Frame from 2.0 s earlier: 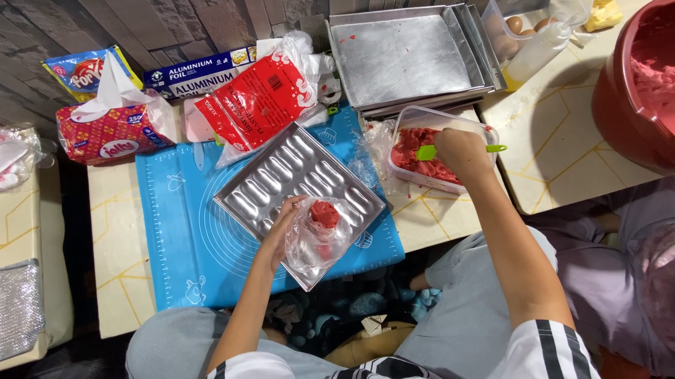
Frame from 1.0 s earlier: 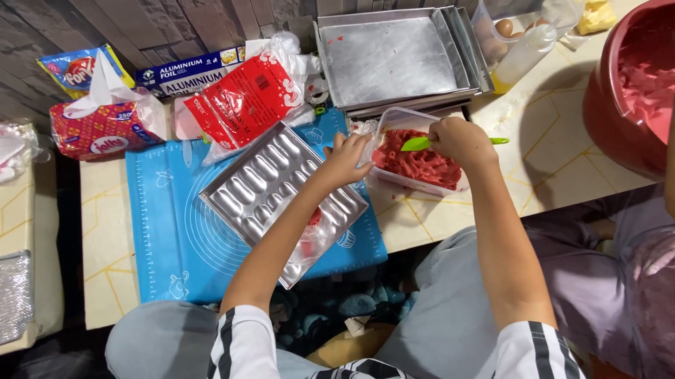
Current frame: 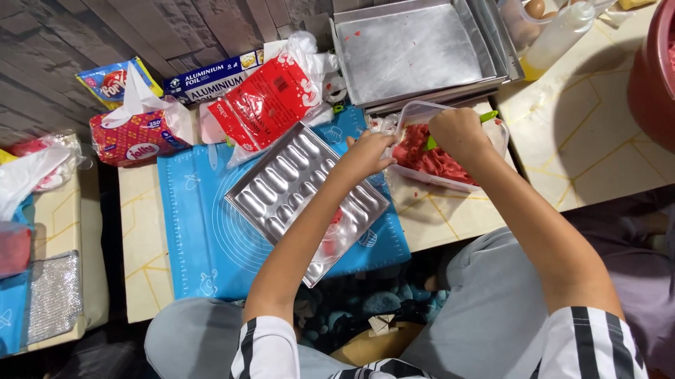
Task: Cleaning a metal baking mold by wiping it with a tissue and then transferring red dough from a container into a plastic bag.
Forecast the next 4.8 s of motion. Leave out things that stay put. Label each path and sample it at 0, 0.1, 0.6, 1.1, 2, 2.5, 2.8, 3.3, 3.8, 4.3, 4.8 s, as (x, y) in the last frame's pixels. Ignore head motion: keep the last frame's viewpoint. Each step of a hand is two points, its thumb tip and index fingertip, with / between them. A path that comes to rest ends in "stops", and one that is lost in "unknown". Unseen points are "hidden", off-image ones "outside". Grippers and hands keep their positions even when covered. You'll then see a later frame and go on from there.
green spatula: (462, 130) (460, 131) (458, 132) (448, 116) (448, 123) (448, 120) (454, 126) (449, 135) (446, 147) (442, 138) (458, 146)
left hand: (392, 160)/(396, 141) (392, 161)/(395, 142) (398, 162)/(398, 140) (389, 157)/(393, 157) (390, 153)/(396, 153) (390, 154)/(395, 156) (393, 155)/(398, 151) (399, 163)/(399, 145) (397, 160)/(397, 142) (391, 146)/(396, 144) (392, 143)/(395, 149)
right hand: (447, 130)/(447, 135) (445, 130)/(446, 136) (441, 136)/(443, 132) (442, 113)/(439, 117) (443, 121)/(440, 124) (443, 118)/(440, 123) (448, 121)/(443, 126) (440, 133)/(440, 132) (442, 138)/(442, 145) (436, 136)/(428, 137) (454, 143)/(444, 139)

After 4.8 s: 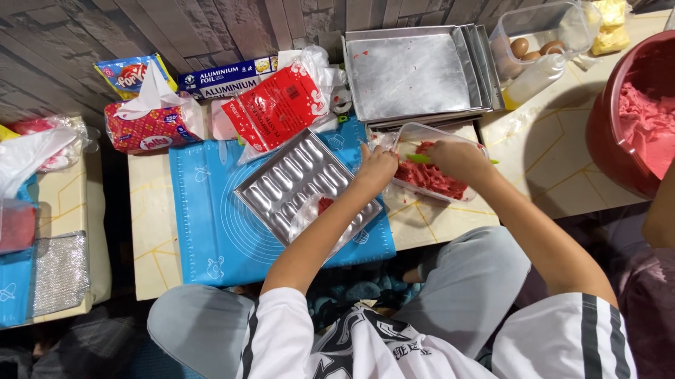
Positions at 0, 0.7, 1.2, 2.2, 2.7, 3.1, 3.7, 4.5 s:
green spatula: (447, 160) (446, 164) (440, 166) (429, 162) (454, 163) (449, 171) (437, 175) (448, 172)
left hand: (389, 154)/(391, 159) (390, 155)/(392, 155) (391, 172)/(392, 151) (389, 165)/(390, 154) (391, 170)/(392, 153) stops
right hand: (443, 158)/(435, 153) (432, 166)/(436, 165) (429, 168)/(437, 170) (413, 166)/(415, 160) (441, 166)/(445, 164) (437, 173)/(441, 174) (429, 179)/(435, 177) (441, 173)/(445, 175)

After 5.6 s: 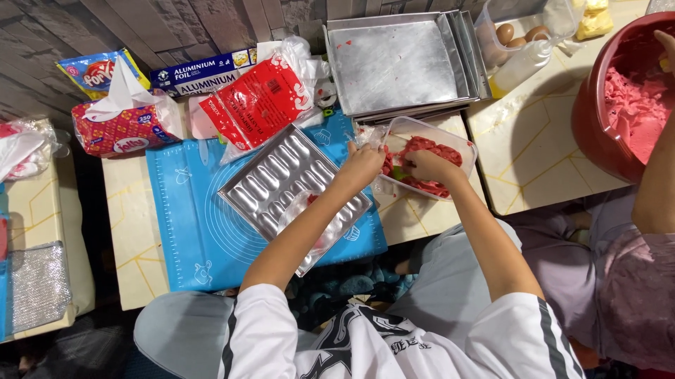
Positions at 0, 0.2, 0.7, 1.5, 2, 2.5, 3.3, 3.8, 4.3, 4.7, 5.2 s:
green spatula: (413, 171) (412, 169) (411, 169) (412, 168) (435, 175) (382, 212) (331, 234) (322, 227) (310, 213) (431, 184) (439, 199)
clear plastic piping bag: (305, 212) (305, 212) (305, 212) (305, 212) (305, 212) (308, 236) (296, 240) (290, 241) (277, 236) (275, 225) (278, 224)
left hand: (378, 169)/(380, 146) (379, 169)/(380, 147) (381, 151)/(380, 158) (378, 152)/(379, 159) (344, 169)/(344, 153) (290, 224)/(285, 211) (282, 216)/(288, 215) (275, 211)/(280, 211) (262, 211)/(268, 214) (252, 205)/(257, 207) (255, 201)/(259, 203)
right hand: (409, 170)/(408, 167) (400, 171)/(404, 155) (397, 171)/(388, 150) (407, 170)/(391, 151) (433, 175)/(421, 155) (377, 213)/(363, 190) (331, 235)/(310, 221) (328, 226)/(304, 222) (311, 215)/(295, 212) (430, 190)/(428, 175) (320, 212)/(317, 191)

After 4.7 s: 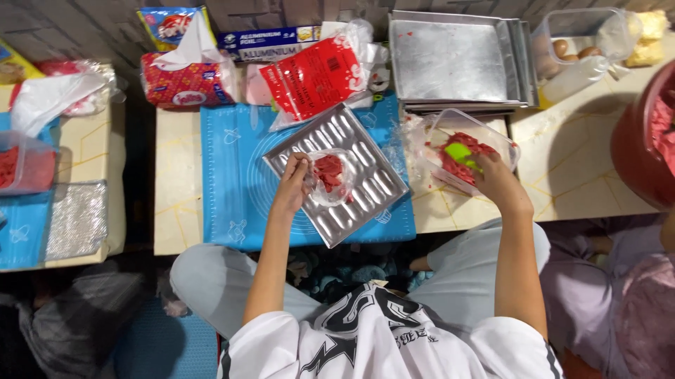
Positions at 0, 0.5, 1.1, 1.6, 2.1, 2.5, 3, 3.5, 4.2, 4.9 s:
green spatula: (474, 165) (479, 183) stops
clear plastic piping bag: (329, 176) (333, 175) (326, 170) (323, 148) (326, 145) (357, 149) (361, 161) (361, 161) (366, 170) (354, 132)
left hand: (305, 157)/(309, 160) (309, 154)/(313, 156) (269, 143)/(273, 144) (275, 111)/(281, 115) (362, 174)/(360, 151) (354, 148)/(358, 142) (362, 151)/(361, 152) (369, 131)/(368, 130) (346, 120)/(359, 110) (366, 137)/(366, 134)
right hand: (471, 172)/(471, 157) (366, 175)/(364, 157) (375, 135)/(371, 145) (376, 114)/(371, 126) (379, 124)/(376, 137) (415, 124)/(402, 134) (351, 165)/(349, 162) (362, 155)/(350, 162) (373, 183)/(361, 160) (370, 149)/(367, 161)

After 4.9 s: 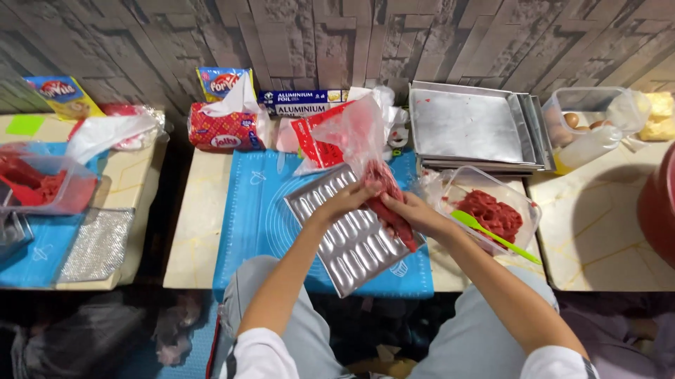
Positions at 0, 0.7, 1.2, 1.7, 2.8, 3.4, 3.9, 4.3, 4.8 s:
clear plastic piping bag: (371, 174) (356, 162) (345, 151) (335, 159) (377, 205) (415, 210) (418, 214) (414, 236) (399, 235)
left hand: (382, 184)/(382, 184) (368, 171)/(374, 171) (364, 165)/(369, 173) (373, 177)/(369, 185) (401, 203)/(377, 169) (365, 209)/(373, 178) (331, 191)/(331, 180) (368, 184)/(373, 176) (380, 180)/(377, 193)
right hand: (385, 196)/(381, 209) (377, 205)/(378, 219) (390, 193)/(385, 215) (405, 186)/(403, 183) (404, 171)/(396, 168) (419, 160)/(414, 160) (417, 174)/(412, 166) (389, 186)/(392, 208) (373, 195)/(382, 222)

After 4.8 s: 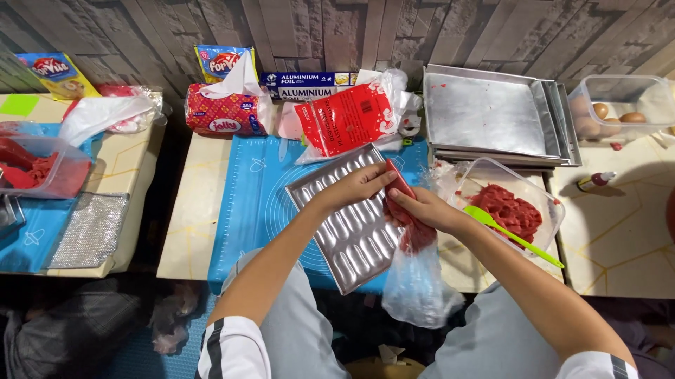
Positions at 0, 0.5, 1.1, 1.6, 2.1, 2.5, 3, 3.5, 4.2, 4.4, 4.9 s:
clear plastic piping bag: (413, 234) (414, 239) (356, 242) (341, 236) (336, 237) (337, 236) (338, 237) (336, 236) (340, 242) stops
left hand: (395, 173)/(390, 186) (320, 174)/(315, 164) (300, 180)/(296, 180) stops
right hand: (387, 189)/(395, 219) (385, 187)/(384, 203) (314, 214)/(336, 213) (319, 207)/(331, 208) (320, 216)/(325, 211) (321, 221)/(325, 210) (322, 218)/(325, 213) (322, 215)/(324, 216) (326, 217)/(327, 222) stops

